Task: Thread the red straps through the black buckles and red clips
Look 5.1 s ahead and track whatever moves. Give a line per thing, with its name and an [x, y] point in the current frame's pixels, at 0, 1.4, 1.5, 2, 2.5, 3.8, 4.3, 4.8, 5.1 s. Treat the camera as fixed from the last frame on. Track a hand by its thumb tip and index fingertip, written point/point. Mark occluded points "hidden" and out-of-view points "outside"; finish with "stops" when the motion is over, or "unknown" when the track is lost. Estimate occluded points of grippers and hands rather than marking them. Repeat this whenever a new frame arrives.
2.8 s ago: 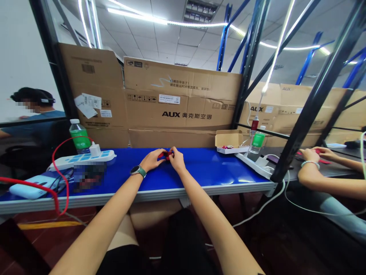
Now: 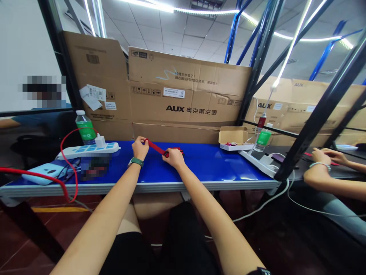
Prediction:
red strap: hidden hidden [167, 157] [164, 151] [165, 152] [169, 152] [165, 152] [162, 149] [155, 145]
left hand: [147, 142]/[147, 141] [150, 153]/[152, 149] [150, 152]/[153, 147] [166, 156]/[169, 152] [166, 156]/[169, 151] [163, 153]/[164, 149] [165, 152]/[166, 149] [155, 145]/[156, 145] [136, 140]/[139, 136]
right hand: [163, 157]/[166, 154] [169, 153]/[171, 152] [165, 157]/[167, 156] [173, 152]/[167, 151] [175, 151]/[170, 151] unknown

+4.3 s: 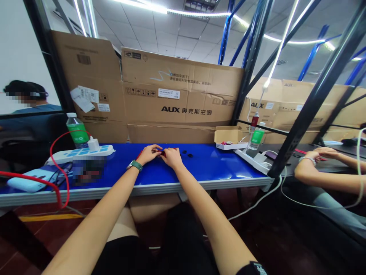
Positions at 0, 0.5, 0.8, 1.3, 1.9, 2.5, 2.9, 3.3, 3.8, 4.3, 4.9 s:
red strap: [161, 153] [158, 150] [150, 147] [143, 155] [145, 163] [152, 152] hidden hidden hidden hidden hidden
red strap: hidden hidden hidden [174, 152] [174, 152] [164, 157] [162, 153] [161, 154] [161, 154] [165, 148] [161, 151]
left hand: [162, 153]/[162, 150] [151, 146]/[152, 146] [132, 142]/[134, 138] [144, 140]/[141, 137] [151, 152]/[153, 150] [149, 153]/[156, 149] [161, 157]/[165, 153] [162, 157]/[165, 153] [164, 157]/[166, 152] [163, 154]/[164, 147] [157, 152]/[162, 147]
right hand: [161, 156]/[164, 154] [163, 157]/[167, 156] [168, 154]/[170, 153] [186, 152]/[189, 144] [180, 150]/[181, 148] [160, 161]/[163, 160] [168, 152]/[164, 150] [168, 151]/[167, 153] [168, 150]/[168, 153] [173, 144]/[171, 146] [165, 151]/[166, 146]

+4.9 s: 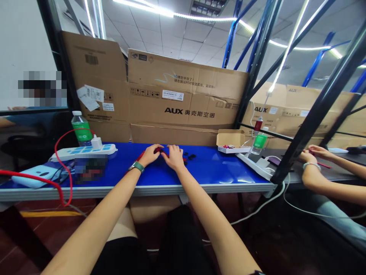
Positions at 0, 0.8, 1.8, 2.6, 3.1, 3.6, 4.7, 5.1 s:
red strap: [163, 152] [162, 158] [150, 144] [155, 148] [159, 162] [160, 157] stops
red strap: hidden [178, 153] [178, 153] [178, 153] [177, 152] [166, 154] [166, 156] [166, 152]
left hand: [159, 153]/[164, 148] [161, 156]/[160, 155] [133, 140]/[133, 138] [147, 139]/[146, 138] [158, 155]/[160, 154] [156, 152]/[160, 147] [164, 158]/[170, 154] [166, 155]/[169, 151]
right hand: [167, 152]/[168, 148] [162, 160]/[164, 157] [177, 155]/[176, 151] [159, 157]/[156, 157] [177, 156]/[177, 153] [173, 151]/[171, 146] [169, 155]/[170, 156] [171, 153]/[169, 153]

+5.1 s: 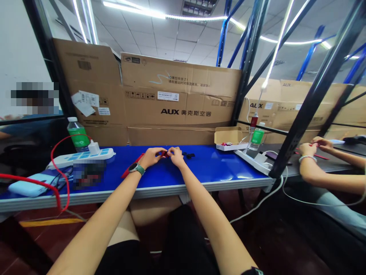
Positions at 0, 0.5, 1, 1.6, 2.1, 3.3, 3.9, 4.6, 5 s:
red strap: [164, 154] [164, 150] [164, 148] [166, 157] [173, 163] [142, 146] [152, 157] [149, 161] [147, 166]
left hand: [163, 156]/[167, 152] [164, 155]/[164, 149] [165, 153]/[164, 147] [163, 156]/[163, 152] [162, 155]/[163, 158] [134, 141]/[138, 142] [160, 154]/[160, 152] [160, 159]/[156, 155] unknown
right hand: [169, 154]/[167, 154] [170, 149]/[169, 151] [172, 143]/[170, 147] [178, 150]/[179, 143] [162, 158]/[163, 156] [180, 155]/[180, 152] [178, 156]/[179, 152] [175, 156]/[177, 153] [171, 158]/[172, 154]

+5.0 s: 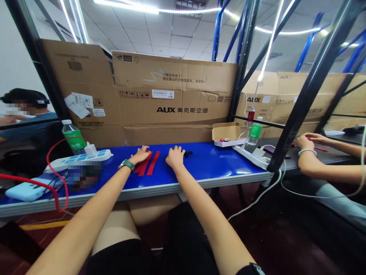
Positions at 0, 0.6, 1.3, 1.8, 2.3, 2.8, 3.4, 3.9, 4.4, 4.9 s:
red strap: [153, 163] [147, 164] [145, 168] [131, 162] [131, 162] [131, 162] [131, 162] [131, 162] [131, 162] [141, 165]
red strap: [145, 165] [143, 167] [143, 170] [134, 166] [134, 166] [134, 166] [134, 166] [134, 166] hidden hidden
right hand: [168, 156]/[170, 152] [150, 165]/[148, 162] [166, 156]/[168, 153] [169, 151]/[169, 148] [187, 143]/[187, 144] [172, 156]/[177, 149] [192, 141]/[193, 138] [195, 141]/[196, 137] [166, 165]/[162, 158] [184, 151]/[182, 150]

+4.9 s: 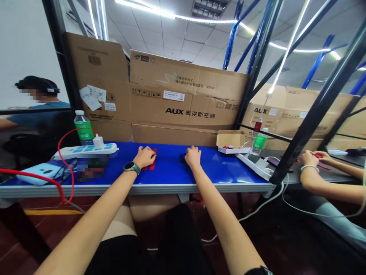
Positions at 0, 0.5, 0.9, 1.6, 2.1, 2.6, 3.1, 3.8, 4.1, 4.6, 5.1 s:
red strap: [153, 162] [162, 161] [166, 155] [171, 159] [165, 161] [175, 159] [174, 160] [175, 159] [176, 158] [174, 157] [163, 154]
black buckle: hidden hidden hidden hidden [167, 154] [148, 148] [149, 148] [152, 147] [157, 148] [157, 149] [158, 152]
left hand: [155, 156]/[155, 159] [163, 162]/[165, 158] [159, 159]/[163, 158] [163, 162]/[166, 161] [165, 155]/[165, 155] [148, 148]/[150, 145] [153, 148]/[150, 145] [153, 146]/[150, 146] [156, 148]/[153, 149] [157, 150]/[153, 151] [159, 153]/[156, 152]
right hand: [189, 154]/[187, 153] [186, 154]/[183, 155] [185, 158]/[183, 156] [183, 153]/[180, 152] [168, 154]/[169, 153] [153, 164]/[152, 163] [159, 159]/[157, 159] [163, 151]/[161, 151] [162, 151]/[160, 151] [160, 150]/[160, 149] [164, 149]/[164, 149]

